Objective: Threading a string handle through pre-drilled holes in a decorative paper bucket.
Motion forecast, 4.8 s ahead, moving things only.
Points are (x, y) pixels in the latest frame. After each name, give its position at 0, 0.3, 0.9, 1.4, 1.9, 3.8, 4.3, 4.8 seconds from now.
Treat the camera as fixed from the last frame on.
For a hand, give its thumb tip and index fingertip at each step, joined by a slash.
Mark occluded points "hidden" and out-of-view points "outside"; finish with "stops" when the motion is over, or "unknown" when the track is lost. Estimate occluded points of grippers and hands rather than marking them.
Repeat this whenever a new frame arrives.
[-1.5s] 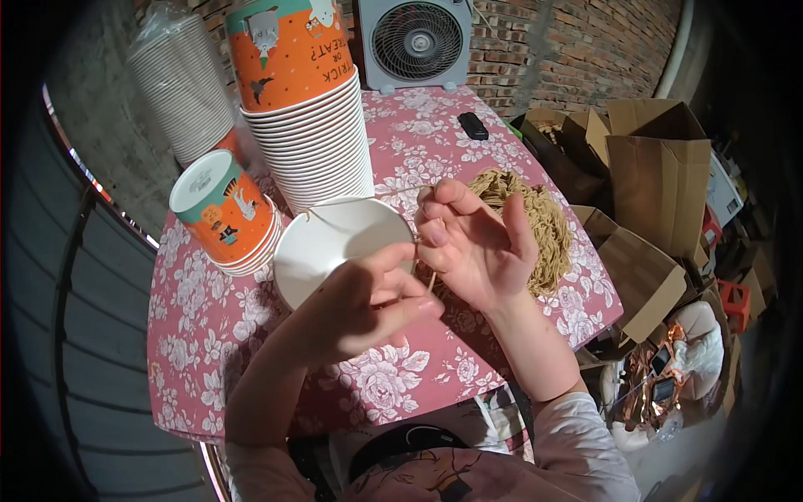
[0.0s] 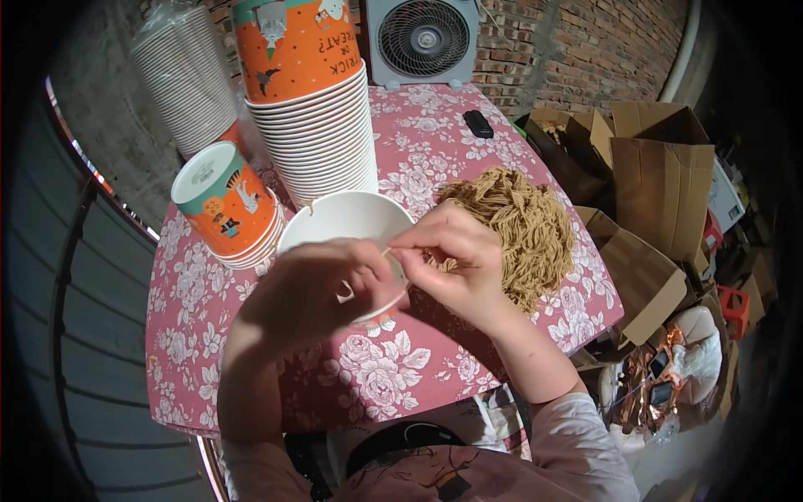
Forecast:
orange Halloween paper bucket with white interior: (346, 255) (342, 250) (330, 251) (330, 252) (328, 253) (307, 259) stops
left hand: (390, 291)/(379, 278) (365, 291)/(372, 266) (352, 279)/(370, 250) (361, 281)/(371, 250) (362, 281)/(372, 250) (357, 254)/(349, 258) (351, 247)/(351, 253) (364, 244)/(361, 249)
right hand: (403, 254)/(398, 240) (405, 269)/(408, 263) (398, 264)/(399, 254) (398, 261)/(400, 249) (396, 263)/(399, 256) (376, 261)/(377, 254) (382, 250)/(382, 227) (379, 249)/(380, 229)

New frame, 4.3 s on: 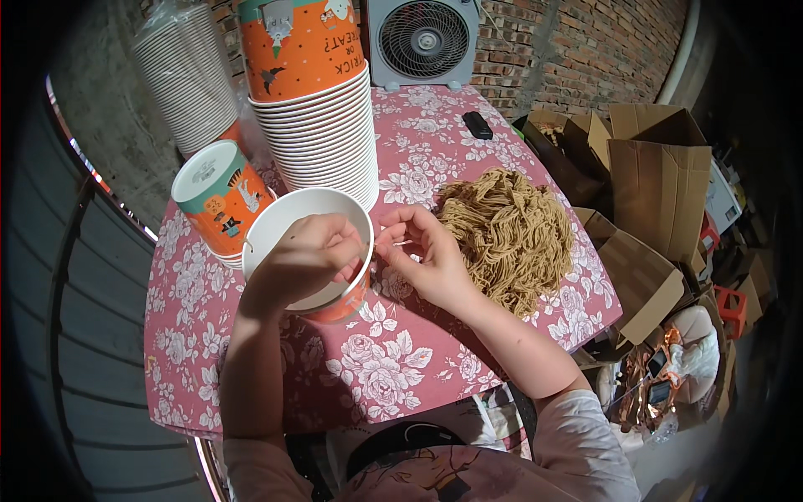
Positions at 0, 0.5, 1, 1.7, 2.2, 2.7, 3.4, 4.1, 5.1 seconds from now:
orange Halloween paper bucket with white interior: (310, 254) (312, 252) (311, 254) (342, 248) (321, 261) (330, 257) (354, 244) (355, 244) (355, 268)
tan twine string: (400, 243) (393, 240) (382, 240) (389, 186) (286, 222) (302, 222) (346, 209) (342, 216) (397, 235)
left hand: (353, 246)/(354, 252) (366, 243)/(363, 248) (351, 237)/(352, 252) (383, 282)/(383, 287) (372, 248)/(378, 255) (372, 251)/(385, 227) (390, 291)/(393, 276) (392, 286)/(391, 283) (405, 283)/(417, 267)
right hand: (385, 249)/(384, 227) (381, 248)/(383, 228) (386, 267)/(383, 237) (425, 232)/(410, 205) (396, 267)/(399, 241) (420, 267)/(414, 248) (411, 235)/(404, 224) (422, 251)/(387, 216) (400, 251)/(388, 195)

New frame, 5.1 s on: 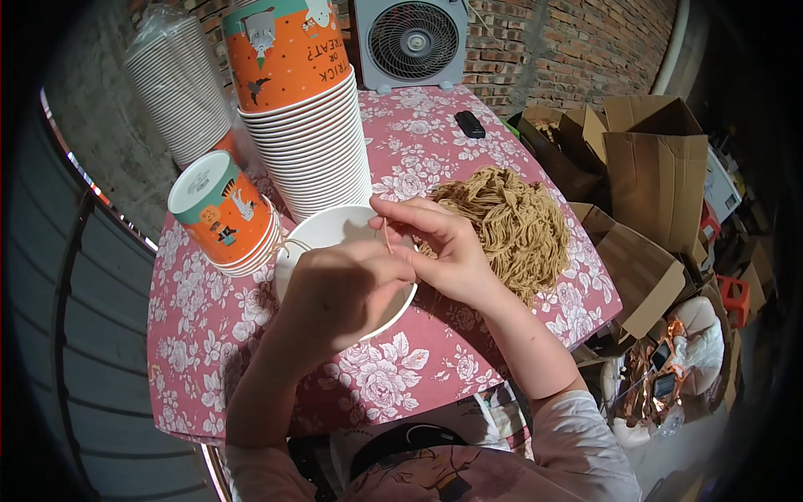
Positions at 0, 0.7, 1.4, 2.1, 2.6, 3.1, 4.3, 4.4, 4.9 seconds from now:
orange Halloween paper bucket with white interior: (346, 272) (331, 266) (322, 265) (328, 279) (327, 281) (326, 281) (325, 266) (327, 265) (323, 278)
tan twine string: (386, 238) (285, 244) (381, 256) (384, 255) (385, 245) (380, 277) (379, 226) (371, 234) (378, 248)
left hand: (396, 285)/(407, 270) (385, 263)/(390, 249) (368, 262)/(368, 253) (379, 279)/(379, 242) (376, 259)/(370, 247) (381, 264)/(371, 251) (358, 263)/(351, 236) (368, 265)/(358, 241) (367, 264)/(358, 247)
right hand: (391, 254)/(376, 199) (411, 234)/(399, 177) (385, 260)/(394, 233) (394, 249)/(390, 236) (396, 252)/(390, 237) (390, 256)/(386, 237) (391, 229)/(390, 210) (388, 226)/(387, 200) (370, 257)/(369, 232)

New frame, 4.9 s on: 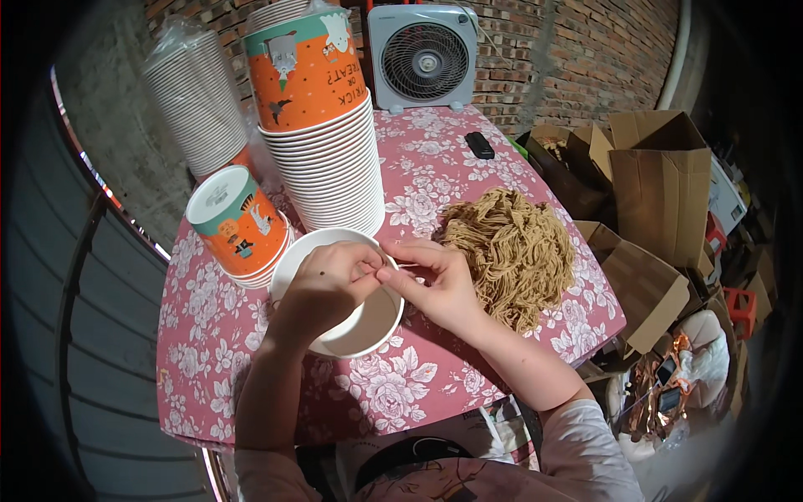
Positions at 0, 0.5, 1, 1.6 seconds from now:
orange Halloween paper bucket with white interior: (338, 292) (327, 299) (317, 300) (336, 288)
tan twine string: (391, 265) (373, 273) (369, 277) (384, 255)
left hand: (381, 280)/(372, 264) (354, 295)/(345, 292) (363, 284)/(356, 270) (372, 278)/(356, 247)
right hand: (384, 274)/(383, 249) (379, 287)/(375, 257) (381, 287)/(385, 281) (399, 263)/(392, 262)

